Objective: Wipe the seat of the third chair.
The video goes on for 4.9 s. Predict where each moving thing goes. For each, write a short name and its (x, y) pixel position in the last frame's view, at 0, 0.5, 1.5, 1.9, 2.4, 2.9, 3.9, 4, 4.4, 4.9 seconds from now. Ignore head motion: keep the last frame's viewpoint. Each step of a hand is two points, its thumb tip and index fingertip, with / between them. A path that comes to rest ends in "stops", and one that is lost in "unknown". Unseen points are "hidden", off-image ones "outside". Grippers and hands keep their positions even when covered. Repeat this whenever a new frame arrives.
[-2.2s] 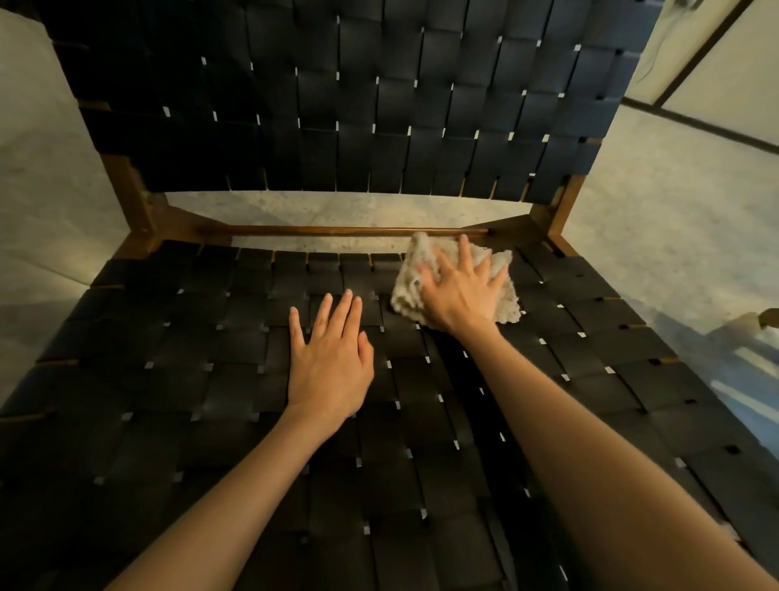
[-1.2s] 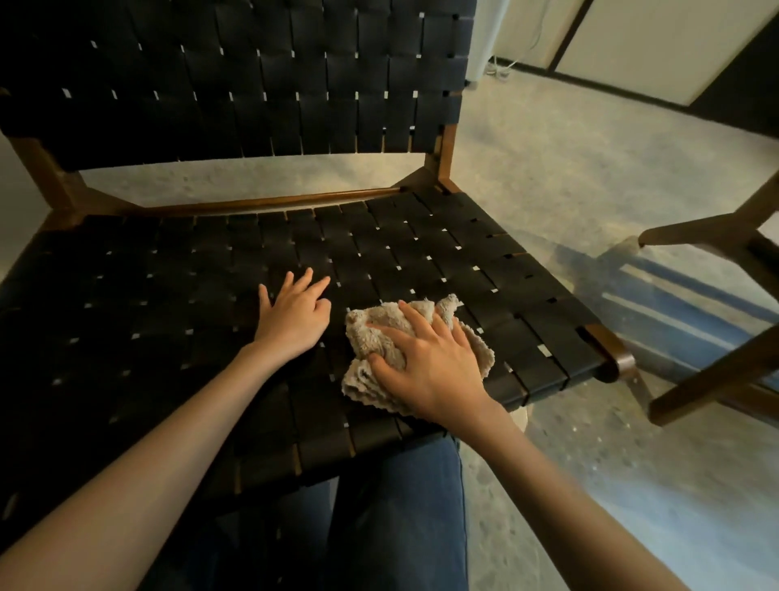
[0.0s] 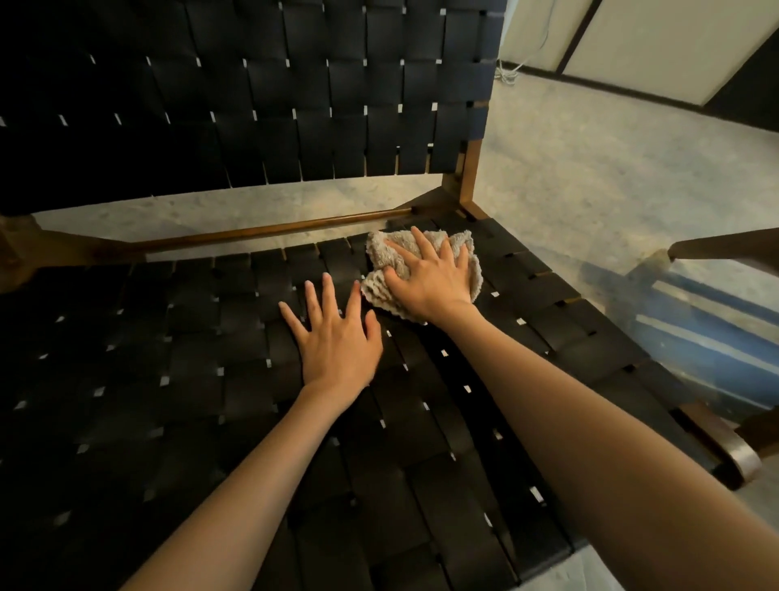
grey fluffy cleaning cloth: (424, 273) (447, 231) (620, 405) (628, 383) (533, 280) (478, 233) (428, 312) (465, 286) (381, 270) (404, 268)
left hand: (371, 309)/(357, 278) (372, 307)/(359, 271) (435, 358)/(420, 321) (442, 354)/(428, 315) (431, 312)/(427, 278) (430, 304)/(429, 271) (316, 340)/(311, 305) (310, 338)/(305, 300) (306, 318)/(302, 280) (304, 321)/(300, 282)
right hand: (384, 266)/(390, 240) (416, 222)/(430, 206) (564, 398)/(564, 357) (558, 356)/(587, 312) (491, 262)/(517, 230) (456, 215)/(472, 193) (360, 327)/(392, 282) (408, 296)/(426, 255) (333, 278)/(335, 241) (355, 276)/(357, 239)

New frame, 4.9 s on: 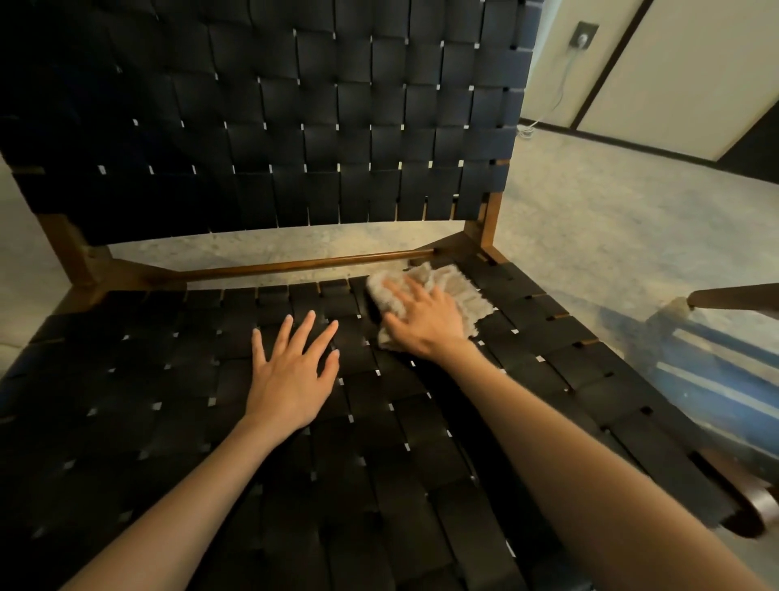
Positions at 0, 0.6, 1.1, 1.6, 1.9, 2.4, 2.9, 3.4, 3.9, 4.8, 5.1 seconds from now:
grey fluffy cleaning cloth: (428, 305) (431, 373) (460, 426) (553, 469) (649, 470) outside (301, 545) (42, 553) (328, 447) (254, 408) (170, 376)
left hand: (336, 349)/(334, 313) (340, 383)/(335, 349) (353, 432)/(352, 393) (353, 460)/(355, 414) (337, 489)/(344, 439) outside/(42, 519) outside outside outside (14, 432)/(11, 379) (43, 410)/(36, 363)
right hand: (383, 310)/(386, 277) (383, 389)/(381, 347) (411, 444)/(411, 393) (486, 480)/(483, 423) (580, 459)/(582, 411) outside/(128, 566) (233, 575)/(248, 499) outside (254, 460)/(286, 408) (186, 421)/(208, 372) (104, 393)/(136, 345)

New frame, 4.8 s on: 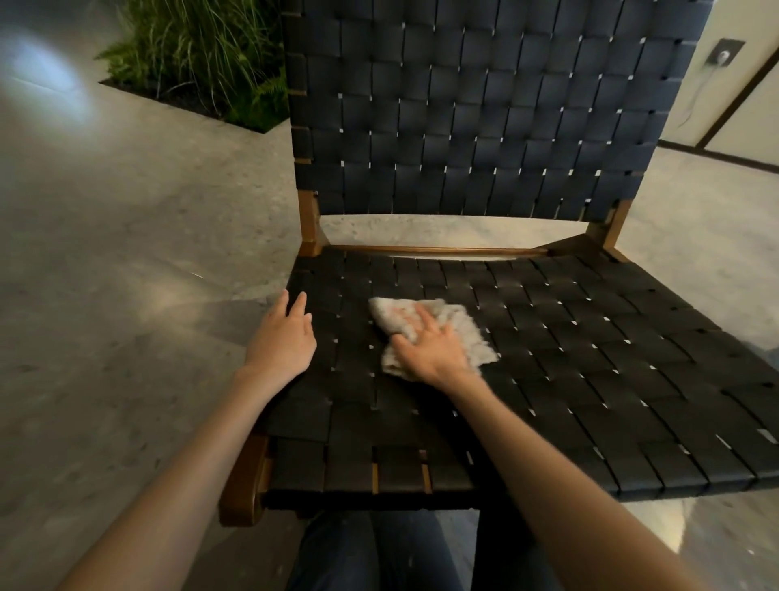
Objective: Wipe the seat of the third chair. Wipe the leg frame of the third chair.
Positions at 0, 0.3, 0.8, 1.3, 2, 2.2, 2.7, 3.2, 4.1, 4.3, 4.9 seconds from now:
grey fluffy cleaning cloth: (431, 335) (376, 304) (460, 303) (368, 265) (385, 318) (330, 355) (327, 323) (307, 421) (271, 472) (301, 485) (561, 497)
left hand: (309, 315)/(301, 286) (316, 308)/(307, 281) (336, 285)/(327, 262) (327, 283)/(312, 257) (298, 299)/(292, 272) (255, 331)/(259, 292) (283, 334)/(277, 297) (223, 352)/(246, 338) (204, 415)/(235, 387) (243, 423)/(267, 397) (509, 433)/(520, 403)
right hand: (391, 333)/(398, 307) (344, 306)/(353, 282) (425, 300)/(434, 277) (340, 260)/(349, 244) (355, 318)/(357, 291) (293, 359)/(291, 320) (288, 323)/(296, 303) (250, 436)/(251, 377) (239, 508)/(205, 497) (251, 562)/(219, 512) (523, 515)/(511, 481)

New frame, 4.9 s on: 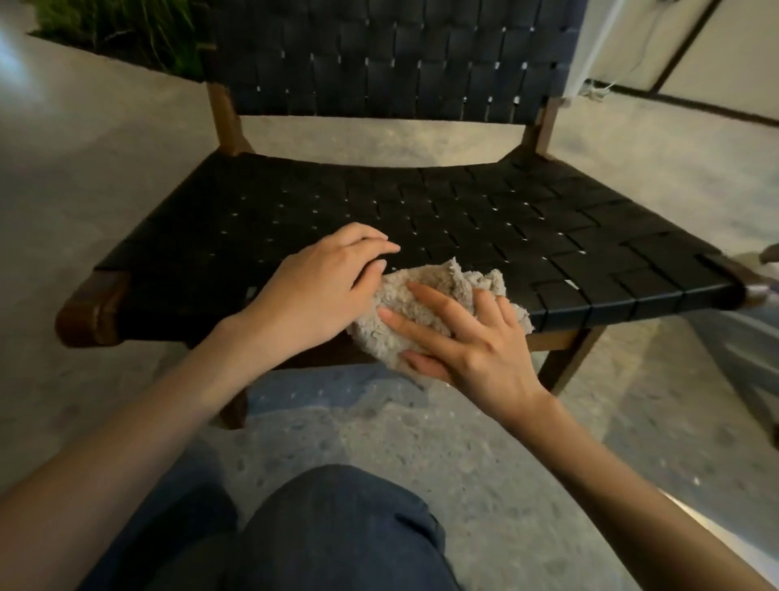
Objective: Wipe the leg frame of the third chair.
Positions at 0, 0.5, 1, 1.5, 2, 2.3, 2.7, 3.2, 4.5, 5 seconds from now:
grey fluffy cleaning cloth: (438, 317) (724, 302) (712, 295) (642, 408) (560, 398) (538, 394) (515, 338) (521, 335) (381, 346) (333, 350)
left hand: (385, 257)/(403, 237) (619, 312)/(623, 265) (633, 316)/(648, 258) (608, 409)/(634, 369) (570, 396)/(556, 377) (525, 350)/(520, 345) (485, 314)/(480, 316) (507, 354)/(522, 307) (367, 364)/(363, 324) (310, 378)/(292, 337)
right hand: (404, 342)/(386, 302) (680, 295)/(710, 257) (737, 286)/(765, 270) (648, 389)/(682, 381) (572, 413)/(561, 392) (574, 402)/(579, 415) (559, 333)/(585, 315) (534, 347)/(541, 311) (399, 354)/(396, 311) (357, 354)/(350, 314)

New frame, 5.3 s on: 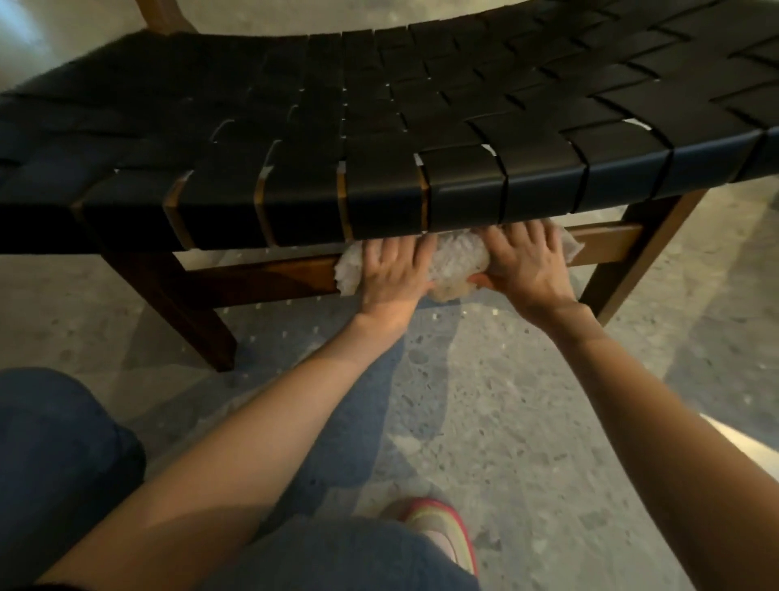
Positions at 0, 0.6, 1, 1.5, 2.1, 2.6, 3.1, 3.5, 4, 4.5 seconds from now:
grey fluffy cleaning cloth: (458, 260) (228, 289) (126, 318) (157, 273) (139, 251) (170, 304) (212, 363) (402, 316) (707, 245) (676, 188)
left hand: (429, 297)/(424, 240) (197, 332)/(188, 296) (87, 321)/(70, 307) (120, 273)/(140, 260) (89, 248)/(107, 232) (163, 312)/(167, 296) (208, 365)/(198, 365) (377, 313)/(374, 320) (660, 245)/(646, 239) (651, 202)/(651, 156)
right hand: (462, 277)/(476, 225) (288, 307)/(285, 280) (161, 304)/(165, 292) (165, 258)/(183, 232) (151, 242)/(156, 225) (178, 300)/(187, 299) (254, 327)/(260, 325) (452, 311)/(461, 307) (766, 259)/outside (683, 196)/(709, 166)

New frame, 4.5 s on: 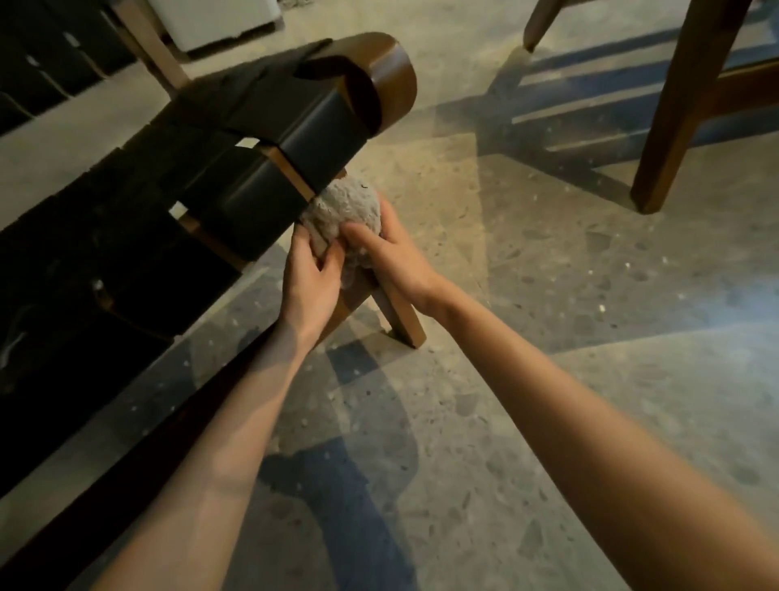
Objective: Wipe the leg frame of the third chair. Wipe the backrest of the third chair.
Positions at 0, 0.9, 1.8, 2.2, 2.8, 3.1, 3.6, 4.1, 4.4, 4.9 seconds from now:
grey fluffy cleaning cloth: (344, 219) (382, 287) (395, 331) (503, 267) outside outside hidden hidden hidden hidden
left hand: (337, 241)/(311, 204) (408, 326)/(382, 297) (413, 343)/(414, 337) (517, 289)/(520, 269) outside outside unknown
right hand: (345, 227)/(352, 188) (410, 283)/(395, 268) (411, 331)/(395, 297) (522, 263)/(505, 238) outside outside unknown

